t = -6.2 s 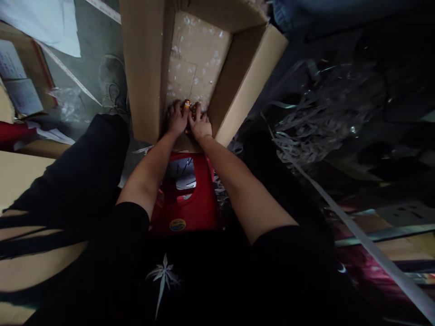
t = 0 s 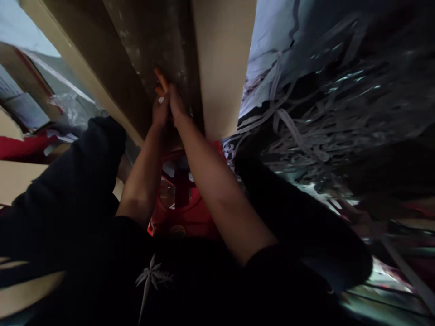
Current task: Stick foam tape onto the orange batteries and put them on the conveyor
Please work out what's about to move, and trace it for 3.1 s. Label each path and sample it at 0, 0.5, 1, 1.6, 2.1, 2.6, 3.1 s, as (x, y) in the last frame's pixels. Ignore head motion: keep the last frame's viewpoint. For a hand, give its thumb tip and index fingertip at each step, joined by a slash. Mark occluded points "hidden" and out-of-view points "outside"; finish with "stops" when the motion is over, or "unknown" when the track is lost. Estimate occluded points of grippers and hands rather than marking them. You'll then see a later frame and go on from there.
bunch of orange batteries: (161, 86) (192, 137) hidden hidden hidden hidden hidden
single orange battery: hidden (176, 92) (176, 92) (176, 92) (190, 77) (243, 23) hidden
left hand: (167, 85)/(171, 91) (209, 156)/(198, 151) unknown

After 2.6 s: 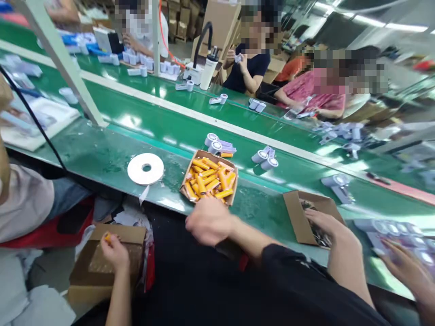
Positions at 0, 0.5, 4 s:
open brown cardboard box: (105, 264) hidden (104, 317)
left hand: (120, 229)/(122, 218) (214, 167)/(207, 156) (74, 207)/(71, 210)
right hand: (190, 217)/(184, 218) (224, 155)/(222, 152) (85, 267)/(84, 273)

